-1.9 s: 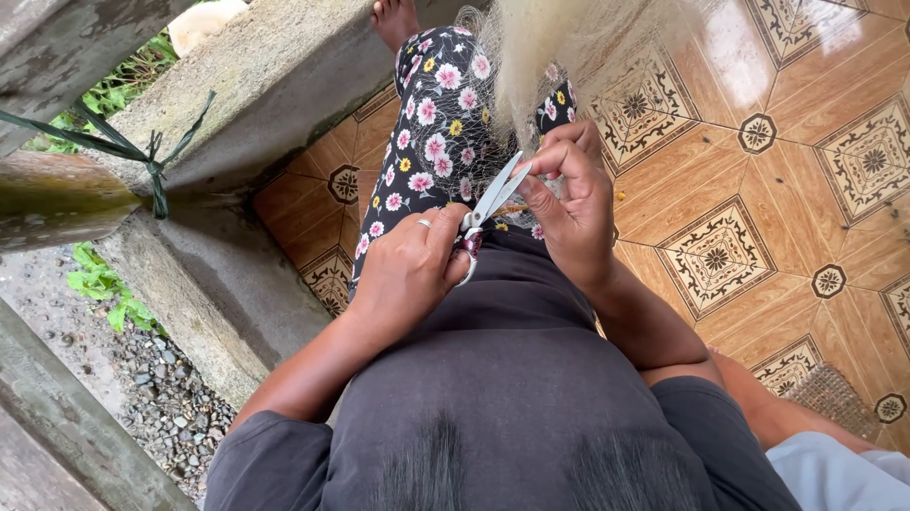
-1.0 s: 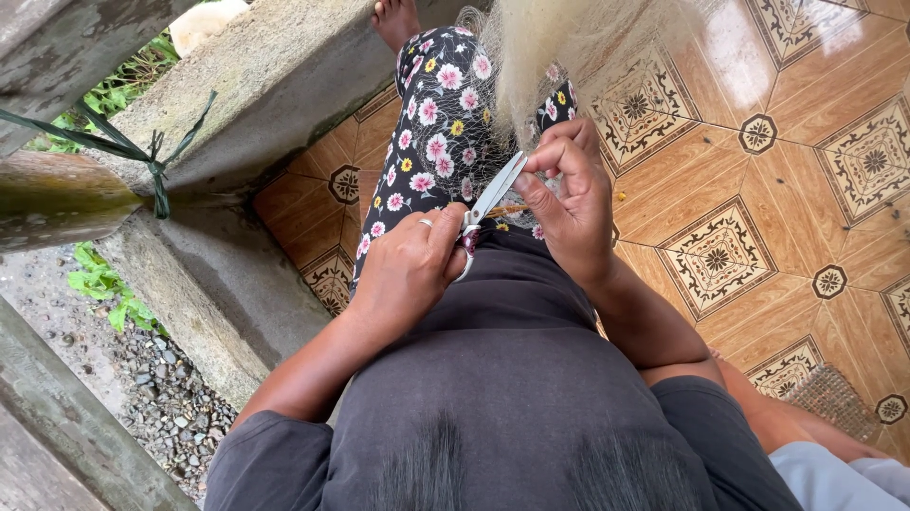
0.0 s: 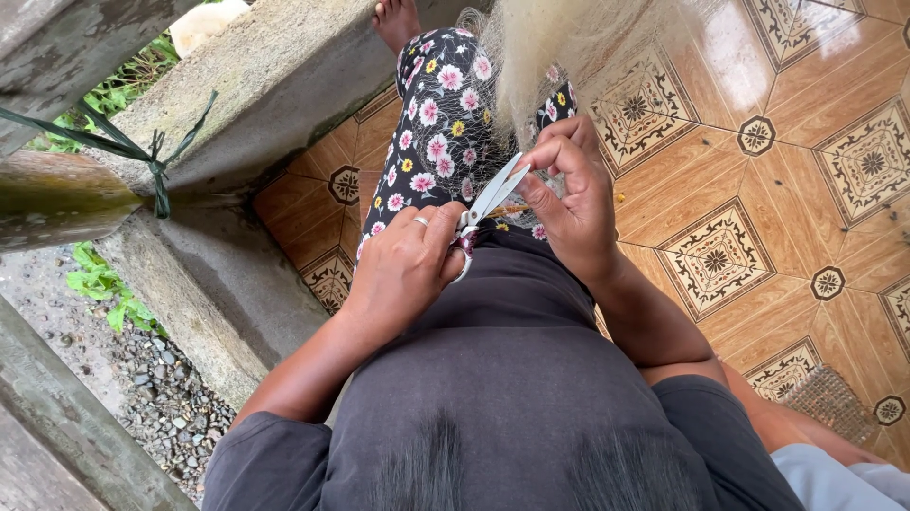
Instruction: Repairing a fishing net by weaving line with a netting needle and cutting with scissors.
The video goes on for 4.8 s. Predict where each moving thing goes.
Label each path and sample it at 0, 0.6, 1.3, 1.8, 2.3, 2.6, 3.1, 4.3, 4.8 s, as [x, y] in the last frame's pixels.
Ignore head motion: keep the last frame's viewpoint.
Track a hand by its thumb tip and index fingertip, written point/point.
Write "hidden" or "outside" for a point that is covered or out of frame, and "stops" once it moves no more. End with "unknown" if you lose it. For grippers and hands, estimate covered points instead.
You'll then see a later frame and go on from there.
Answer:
small metal scissors: [472, 220] [473, 223] [466, 221] [434, 273] [475, 250] [471, 242] stops
orange netting needle: [505, 210] [505, 210] [505, 210] [505, 210] [505, 210] [516, 200] [525, 203] hidden [426, 321]
left hand: [459, 246]/[458, 216] [457, 246]/[458, 218] [457, 247]/[457, 222] [412, 296]/[417, 267] [451, 256]/[450, 264] [464, 214]/[473, 216] [461, 211]/[479, 207] [408, 280]/[427, 248] [369, 303]/[398, 303]
right hand: [522, 171]/[519, 175] [519, 172]/[524, 176] [518, 169]/[518, 171] [530, 145]/[530, 149] [557, 128]/[555, 129] [557, 126]/[558, 127] [561, 124]/[558, 124] [579, 123]/[580, 118] [540, 143]/[535, 130]

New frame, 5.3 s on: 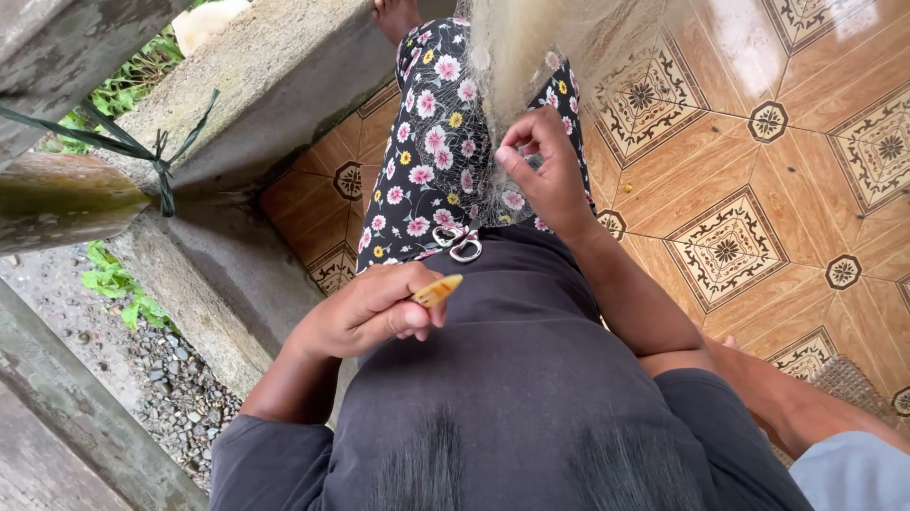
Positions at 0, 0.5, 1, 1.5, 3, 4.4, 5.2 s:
orange netting needle: [435, 291] [332, 170] [396, 75] [356, 81] [345, 164] [337, 159] [378, 152]
pale fishing net: [519, 78] [515, 63] [519, 48] [517, 51] [525, 61] [514, 80] [526, 87]
left hand: [419, 316]/[438, 323] [406, 193]/[414, 186] [453, 119]/[440, 114] [407, 122]/[417, 131] [395, 184]/[405, 183] [395, 174]/[403, 173] [420, 171]/[425, 172]
right hand: [500, 145]/[507, 147] [495, 130]/[503, 135] [459, 141]/[486, 118] [541, 133]/[532, 135] [546, 160]/[568, 130] [559, 169]/[566, 149] [570, 156]/[568, 154]

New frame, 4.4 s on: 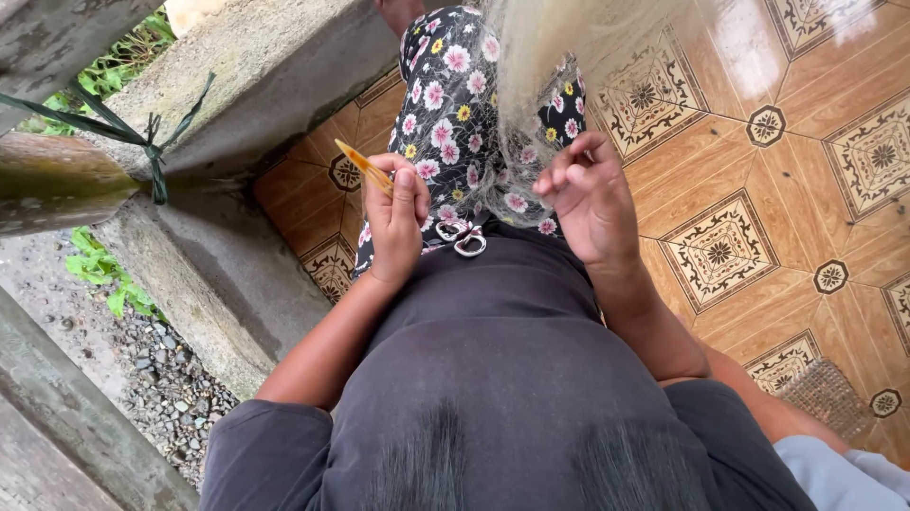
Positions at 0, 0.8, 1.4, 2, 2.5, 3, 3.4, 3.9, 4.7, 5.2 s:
orange netting needle: [365, 168] [402, 164] [388, 145] [349, 147] [366, 158] [374, 148] [374, 147] [369, 143] [370, 139] [430, 204]
pale fishing net: [529, 78] [540, 85] [543, 88] [531, 89] [525, 92] [523, 94] [526, 91] stops
left hand: [401, 170]/[410, 170] [428, 169]/[433, 170] [418, 151]/[424, 154] [381, 152]/[389, 156] [397, 162]/[404, 166] [402, 154]/[408, 160] [400, 153]/[405, 159] [394, 151]/[399, 157] [413, 159]/[388, 135] [475, 211]/[476, 205]
right hand: [570, 171]/[577, 151] [582, 158]/[580, 157] [579, 166]/[584, 148] [527, 169]/[514, 178] [540, 168]/[510, 157] [539, 169]/[514, 174] [537, 171]/[518, 185] [527, 199]/[502, 221] [530, 205]/[503, 218] [540, 210]/[515, 217]

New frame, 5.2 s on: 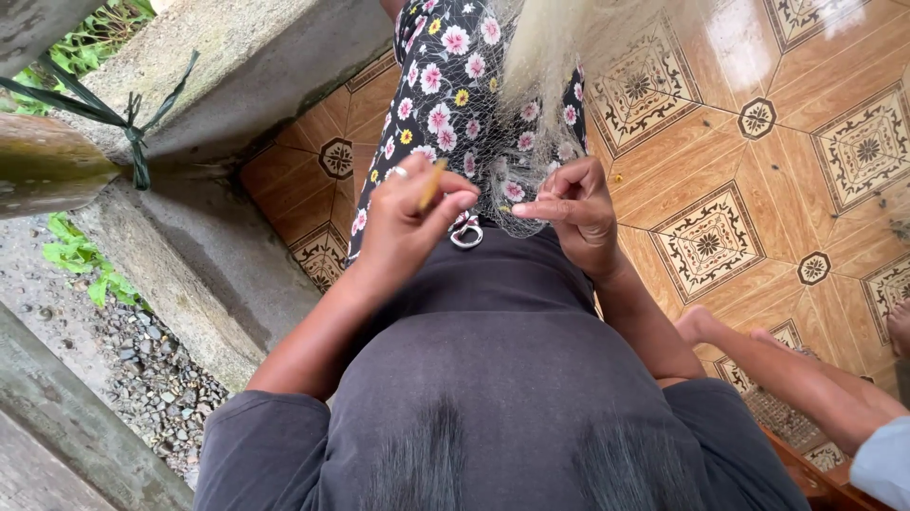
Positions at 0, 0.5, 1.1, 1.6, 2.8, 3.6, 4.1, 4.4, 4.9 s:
orange netting needle: [429, 189] [493, 141] [430, 141] [422, 163] [421, 191] [408, 173] [407, 174] [411, 181] [426, 201]
pale fishing net: [535, 78] [542, 80] [541, 87] [543, 92] [557, 93] stops
left hand: [476, 197]/[477, 190] [503, 187]/[493, 179] [467, 182]/[466, 180] [458, 183]/[466, 157] [459, 186]/[465, 193] [444, 170]/[452, 176] [444, 169]/[451, 175] [449, 176]/[455, 184] [464, 195]/[467, 202]
right hand: [541, 196]/[516, 204] [538, 196]/[516, 200] [554, 188]/[579, 164] [557, 202]/[545, 163] [610, 188]/[592, 171] [579, 190]/[585, 190] [580, 188]/[567, 206] [589, 188]/[556, 172] [574, 199]/[538, 187]

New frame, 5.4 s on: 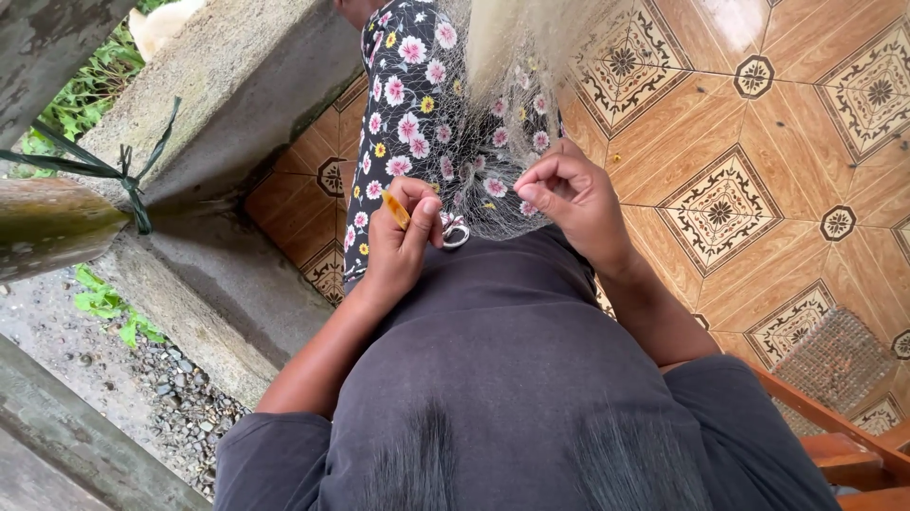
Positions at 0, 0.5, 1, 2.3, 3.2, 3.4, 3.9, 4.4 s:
small metal scissors: [455, 230] [455, 230] [455, 230] [442, 266] [474, 263] [472, 264] [472, 271] [482, 259]
orange netting needle: [397, 210] [387, 194] [387, 166] [424, 260] [471, 269] [470, 272] [477, 279] [488, 268]
pale fishing net: [509, 82] [498, 73] [491, 70] [498, 87] [496, 93] [496, 92] [498, 99] [496, 101]
left hand: [431, 197]/[437, 203] [420, 186]/[428, 193] [422, 159]/[431, 168] [419, 286]/[432, 255] [460, 296]/[463, 260] [459, 297]/[461, 263] [462, 303]/[451, 278] [467, 294]/[458, 268]
right hand: [518, 189]/[516, 185] [543, 192]/[539, 200] [572, 171]/[572, 171] [536, 178]/[536, 168] [534, 220]/[534, 216] [536, 219]/[537, 214] [527, 229]/[529, 221] [531, 235]/[536, 226]

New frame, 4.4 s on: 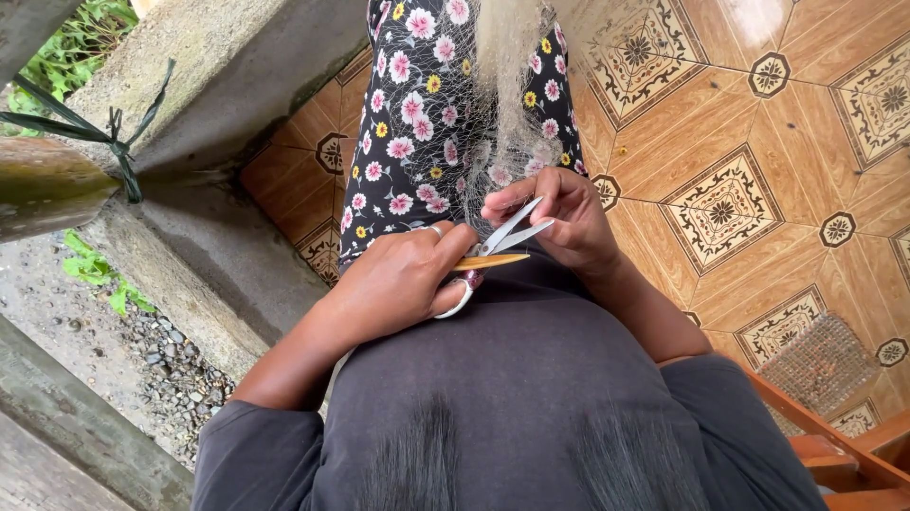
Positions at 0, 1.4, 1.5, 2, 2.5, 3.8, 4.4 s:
small metal scissors: [483, 251] [492, 247] [492, 247] [490, 246] [435, 258] [455, 207] [455, 207]
orange netting needle: [489, 261] [496, 263] [496, 262] [496, 259] [433, 246] [445, 104] [314, 101]
pale fishing net: [509, 85] [512, 84] [512, 84] [512, 79] [500, 53] [516, 30] [529, 26]
left hand: [466, 286]/[458, 259] [474, 272]/[470, 253] [473, 272]/[469, 253] [466, 273]/[467, 255] [401, 276]/[425, 235] [456, 135]/[439, 126] [366, 115]/[369, 114]
right hand: [536, 229]/[541, 220] [529, 238]/[544, 224] [529, 240]/[545, 224] [527, 239]/[542, 223] [574, 148]/[591, 127] [506, 123]/[514, 123] [576, 100]/[581, 90]

